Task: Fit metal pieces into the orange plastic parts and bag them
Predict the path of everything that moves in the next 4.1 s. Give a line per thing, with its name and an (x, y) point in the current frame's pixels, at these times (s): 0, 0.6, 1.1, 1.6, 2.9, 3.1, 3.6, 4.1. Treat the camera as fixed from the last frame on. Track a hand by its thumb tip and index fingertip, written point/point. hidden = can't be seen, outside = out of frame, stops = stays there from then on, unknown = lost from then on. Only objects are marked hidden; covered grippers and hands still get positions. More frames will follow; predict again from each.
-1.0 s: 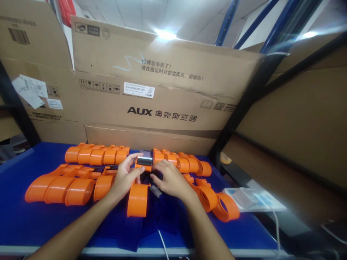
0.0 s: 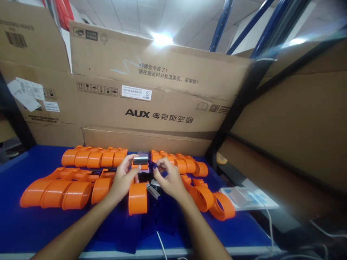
orange plastic tape dispenser: (138, 189) (139, 191) (140, 192) (140, 193) (141, 199) (138, 199) (136, 194) (135, 193)
small blue plastic side plate: (153, 169) (153, 172) (152, 172) (152, 172) (146, 169) (144, 169) (132, 160) (129, 160)
left hand: (141, 165)/(139, 156) (142, 166)/(140, 157) (143, 167)/(140, 157) (143, 167)/(141, 157) (149, 173)/(151, 161) (145, 169)/(148, 161) (132, 162)/(141, 157) (128, 161)/(144, 159)
right hand: (155, 168)/(156, 168) (152, 172)/(155, 175) (151, 172)/(155, 175) (150, 172)/(154, 176) (150, 169)/(154, 163) (155, 165)/(151, 160) (145, 199)/(149, 198) (145, 187)/(145, 188)

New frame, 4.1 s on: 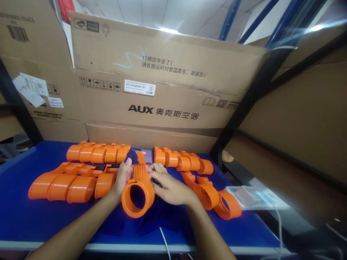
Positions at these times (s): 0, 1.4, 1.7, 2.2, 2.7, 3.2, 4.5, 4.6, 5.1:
orange plastic tape dispenser: (138, 189) (155, 177) (155, 177) (155, 174) (145, 164) (146, 160) (160, 162) (159, 163) (156, 167)
translucent blue plastic cover: hidden (161, 167) (161, 167) (161, 166) (156, 168) (155, 169) (174, 147) (170, 147) (161, 148)
left hand: (131, 157)/(147, 156) (149, 167)/(148, 155) (149, 167)/(147, 154) (146, 167)/(144, 153) (141, 168)/(140, 148) (145, 164)/(140, 153) (157, 187)/(158, 160) (156, 186)/(158, 161) (153, 182)/(160, 159)
right hand: (149, 183)/(148, 184) (155, 168)/(155, 157) (155, 168)/(155, 159) (156, 169)/(153, 156) (153, 177)/(156, 155) (152, 175)/(155, 156) (176, 156)/(168, 151) (173, 155)/(164, 160) (168, 158)/(160, 169)

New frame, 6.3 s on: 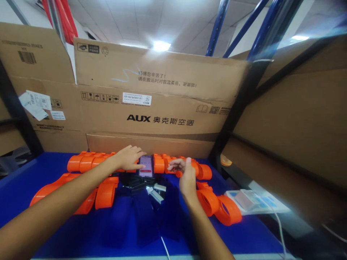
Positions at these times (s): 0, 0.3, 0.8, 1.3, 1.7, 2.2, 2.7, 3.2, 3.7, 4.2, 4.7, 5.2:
orange plastic tape dispenser: (158, 163) (161, 164) (164, 162) (168, 163) hidden (136, 180) (134, 181) (135, 181) (137, 189) (140, 192) (145, 195) (147, 197)
small metal blade: hidden hidden hidden hidden hidden hidden hidden (158, 176) (161, 173) (164, 166) (162, 163) (160, 164)
left hand: (144, 167)/(146, 154) (157, 172)/(165, 159) (159, 168)/(164, 154) (153, 178)/(167, 158) (148, 158)/(146, 144) (137, 166)/(135, 156) (139, 168)/(137, 156) (139, 166)/(138, 157) (143, 171)/(141, 158) (143, 170)/(141, 159) (145, 172)/(141, 160) (147, 173)/(144, 161)
right hand: (189, 157)/(171, 164) (190, 158)/(171, 163) (191, 159)/(172, 164) (158, 177)/(163, 153) (159, 181)/(161, 155) (158, 179)/(161, 183) (154, 193)/(159, 194) (159, 175)/(162, 179) (160, 167)/(164, 172) (160, 167)/(161, 161) stops

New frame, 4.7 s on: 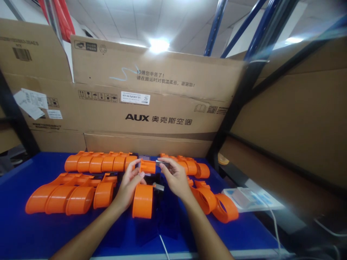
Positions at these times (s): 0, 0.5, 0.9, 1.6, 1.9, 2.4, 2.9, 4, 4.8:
orange plastic tape dispenser: (144, 193) (146, 195) (145, 192) (144, 192) (147, 193) (142, 184) (142, 188) (149, 197) (147, 196)
small metal blade: (161, 162) (159, 163) (159, 159) (152, 160) (150, 162) (142, 157) (144, 158) (151, 163) hidden
left hand: (143, 171)/(140, 159) (146, 172)/(143, 161) (143, 169)/(140, 159) (143, 169)/(140, 161) (145, 170)/(143, 162) (138, 163)/(135, 155) (140, 164)/(138, 156) (149, 173)/(146, 161) (147, 172)/(145, 161)
right hand: (160, 164)/(158, 159) (160, 165)/(158, 161) (164, 162)/(164, 154) (160, 166)/(156, 162) (157, 169)/(151, 166) (157, 174)/(155, 161) (156, 178)/(156, 165) (153, 167)/(158, 165) (154, 168)/(153, 165)

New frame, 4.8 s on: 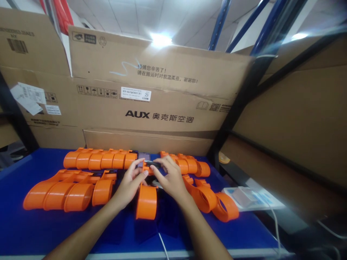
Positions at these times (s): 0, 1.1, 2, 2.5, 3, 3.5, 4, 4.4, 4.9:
orange plastic tape dispenser: (147, 194) (141, 196) (143, 204) (142, 203) (142, 202) (142, 197) (142, 197) (142, 197) (141, 208)
shiny black clip piece: (154, 165) (142, 165) (149, 172) (148, 172) (147, 171) (144, 166) (143, 165) (144, 166) (148, 169)
small blue plastic side plate: hidden hidden hidden (159, 176) (159, 168) (155, 169) (153, 172) (153, 172) (154, 161)
left hand: (147, 170)/(145, 159) (146, 170)/(142, 163) (151, 178)/(149, 171) (151, 177)/(148, 172) (150, 175)/(148, 168) (146, 170)/(144, 165) (146, 169)/(144, 165) (146, 170)/(144, 165) (149, 174)/(143, 156)
right hand: (154, 166)/(153, 163) (165, 164)/(161, 160) (164, 180)/(160, 176) (165, 177)/(158, 173) (163, 164)/(160, 162) (154, 169)/(157, 166) (153, 172)/(156, 175) (152, 173)/(155, 178) (158, 166)/(154, 159)

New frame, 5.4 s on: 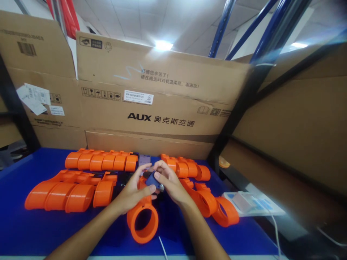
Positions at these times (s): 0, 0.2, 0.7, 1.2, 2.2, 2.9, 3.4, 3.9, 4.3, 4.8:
orange plastic tape dispenser: (143, 214) (142, 208) (140, 200) (136, 191) (152, 193) (152, 184) (151, 179) (146, 164) stops
small blue plastic side plate: (153, 181) (150, 177) (141, 166) (133, 159) (140, 167) (140, 168) (141, 171) hidden hidden hidden
left hand: (155, 185)/(151, 163) (153, 180)/(153, 166) (143, 168)/(149, 166) (134, 160)/(143, 163) (143, 170)/(144, 164) (143, 170)/(139, 161) (145, 171)/(138, 156) (145, 172)/(138, 159) (145, 171)/(137, 161) (143, 171)/(136, 161)
right hand: (155, 171)/(155, 169) (154, 170)/(157, 170) (161, 163)/(157, 168) (147, 192)/(145, 190) (157, 164)/(148, 160) (153, 173)/(151, 161) (153, 174)/(152, 159) (150, 180)/(153, 161) stops

